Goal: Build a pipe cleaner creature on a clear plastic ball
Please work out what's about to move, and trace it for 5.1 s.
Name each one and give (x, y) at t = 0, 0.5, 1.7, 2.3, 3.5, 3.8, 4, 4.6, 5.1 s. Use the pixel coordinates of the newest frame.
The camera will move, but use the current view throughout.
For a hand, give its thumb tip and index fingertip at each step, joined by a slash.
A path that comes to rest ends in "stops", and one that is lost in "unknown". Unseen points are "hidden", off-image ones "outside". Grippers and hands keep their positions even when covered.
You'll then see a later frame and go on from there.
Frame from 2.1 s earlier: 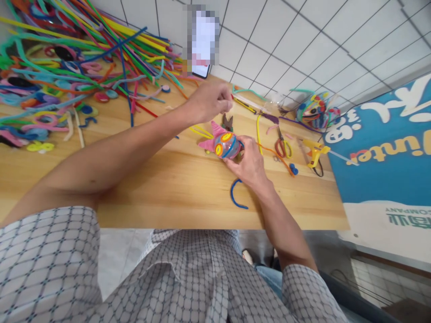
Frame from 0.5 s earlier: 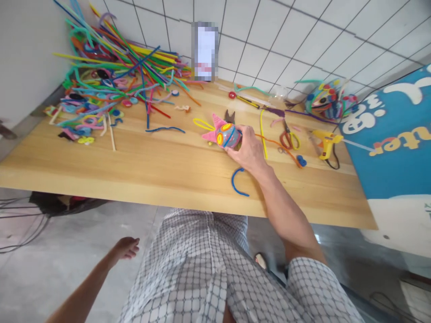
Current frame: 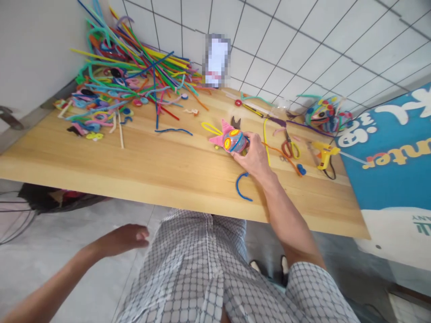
right hand: (230, 151)/(240, 134) (229, 152)/(238, 134) (230, 155)/(235, 137) (231, 155)/(235, 137) (231, 157)/(234, 138) (231, 157)/(233, 138) (235, 155)/(235, 136) (241, 153)/(238, 136) (240, 152)/(240, 134)

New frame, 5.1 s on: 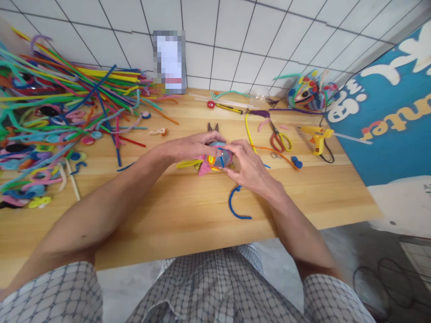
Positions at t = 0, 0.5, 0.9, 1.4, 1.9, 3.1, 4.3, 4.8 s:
plastic ball pipe cleaner creature: (218, 157) (220, 143) (235, 109) (250, 96) (246, 92) (243, 89) (242, 84) (244, 84)
left hand: (223, 157)/(227, 148) (227, 150)/(228, 133) (248, 128)/(243, 95) (261, 110)/(257, 75) (252, 110)/(253, 74) (248, 96)/(245, 70) (236, 69)/(237, 55) (234, 68)/(234, 61)
right hand: (225, 166)/(218, 147) (232, 158)/(228, 136) (259, 127)/(246, 116) (277, 112)/(264, 101) (276, 104)/(262, 95) (269, 105)/(259, 87) (276, 104)/(264, 76) (272, 103)/(263, 75)

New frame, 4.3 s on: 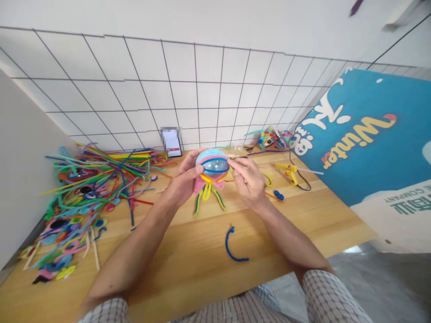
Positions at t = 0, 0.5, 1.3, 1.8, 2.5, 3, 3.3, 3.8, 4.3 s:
plastic ball pipe cleaner creature: (212, 166) (214, 164) (213, 164) (217, 164) (219, 165) (215, 166) (215, 167) (212, 170) (207, 173)
left hand: (205, 166)/(208, 151) (205, 163)/(208, 151) (207, 168)/(209, 148) (215, 182)/(208, 153) (221, 185)/(213, 153) (215, 170)/(211, 160) (213, 170)/(210, 160) (213, 171)/(210, 158) (210, 173)/(211, 160)
right hand: (235, 170)/(223, 161) (234, 170)/(223, 159) (218, 181)/(227, 159) (213, 183)/(229, 154) (216, 182)/(230, 155) (214, 182)/(225, 158) (214, 182)/(225, 158) (215, 183)/(217, 162) (216, 184)/(209, 168)

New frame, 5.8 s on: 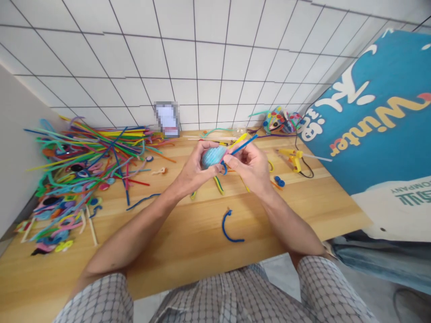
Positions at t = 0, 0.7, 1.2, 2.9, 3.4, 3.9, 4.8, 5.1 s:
plastic ball pipe cleaner creature: (215, 158) (215, 157) (214, 157) hidden (193, 134) (188, 128) (193, 132) (197, 134)
red and yellow scissors: (263, 163) (263, 163) (263, 163) (263, 163) (259, 162) (274, 148) (242, 159) (234, 156)
short straight blue pipe cleaner: (243, 145) (246, 145) (245, 155) hidden (219, 153) (203, 149) (203, 139) (215, 139)
right hand: (222, 156)/(230, 156) (225, 157)/(229, 154) (224, 161)/(229, 160) (279, 173)/(279, 179) (259, 161)/(262, 157) (269, 151)/(271, 143) (232, 165)/(231, 150) (222, 159)/(222, 146)

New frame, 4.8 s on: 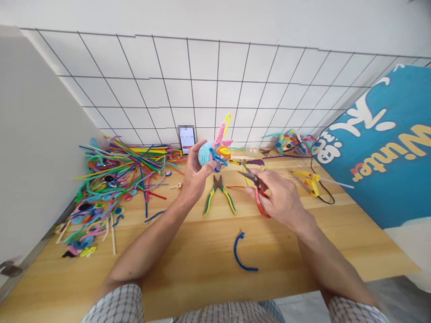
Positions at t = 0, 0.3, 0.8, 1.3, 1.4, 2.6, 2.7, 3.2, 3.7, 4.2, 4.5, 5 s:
plastic ball pipe cleaner creature: (212, 155) (216, 157) (222, 166) (221, 165) (220, 164) (220, 165) (221, 165) (221, 165) (223, 166) stops
red and yellow scissors: (258, 185) (250, 181) (248, 178) (249, 192) (257, 188) (244, 184) stops
short straight blue pipe cleaner: (220, 161) (231, 162) (241, 172) (247, 192) (247, 188) (254, 192) (254, 193) (263, 182) (265, 189) stops
left hand: (214, 162)/(205, 143) (223, 167)/(211, 146) (229, 173)/(220, 156) (229, 174)/(219, 154) (228, 172)/(217, 153) (227, 176)/(215, 152) (229, 177)/(216, 153) (232, 176)/(217, 153) (237, 179)/(218, 152) (233, 179)/(220, 153) (233, 180)/(221, 154) (229, 180)/(223, 154)
right hand: (246, 187)/(245, 173) (237, 180)/(238, 168) (230, 172)/(237, 165) (232, 187)/(239, 181) (241, 181)/(249, 172) (240, 180)/(238, 170) (242, 181)/(238, 170) (246, 182)/(238, 171) (243, 182)/(238, 173) (240, 182)/(238, 173) stops

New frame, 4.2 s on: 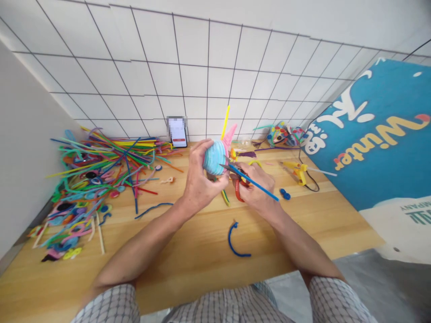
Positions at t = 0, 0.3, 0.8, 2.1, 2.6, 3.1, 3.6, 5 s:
plastic ball pipe cleaner creature: (217, 158) (218, 158) (219, 159) (221, 162) (222, 165) stops
red and yellow scissors: (240, 177) (240, 177) (241, 177) hidden (261, 175) stops
short straight blue pipe cleaner: (255, 183) (257, 179) (257, 182) (280, 263) (280, 263) (280, 263) (280, 263) (283, 255)
left hand: (227, 171)/(213, 143) (227, 171)/(214, 144) (223, 172)/(216, 144) (217, 160)/(214, 152) (220, 163)/(217, 154) (225, 170)/(219, 153) (224, 175)/(219, 157) (221, 166)/(217, 158)
right hand: (234, 173)/(232, 165) (233, 172)/(233, 165) (233, 173)/(232, 165) (245, 170)/(241, 166) (229, 185)/(220, 179) (230, 186)/(222, 183) (231, 187)/(221, 186) (283, 249)/(287, 253)

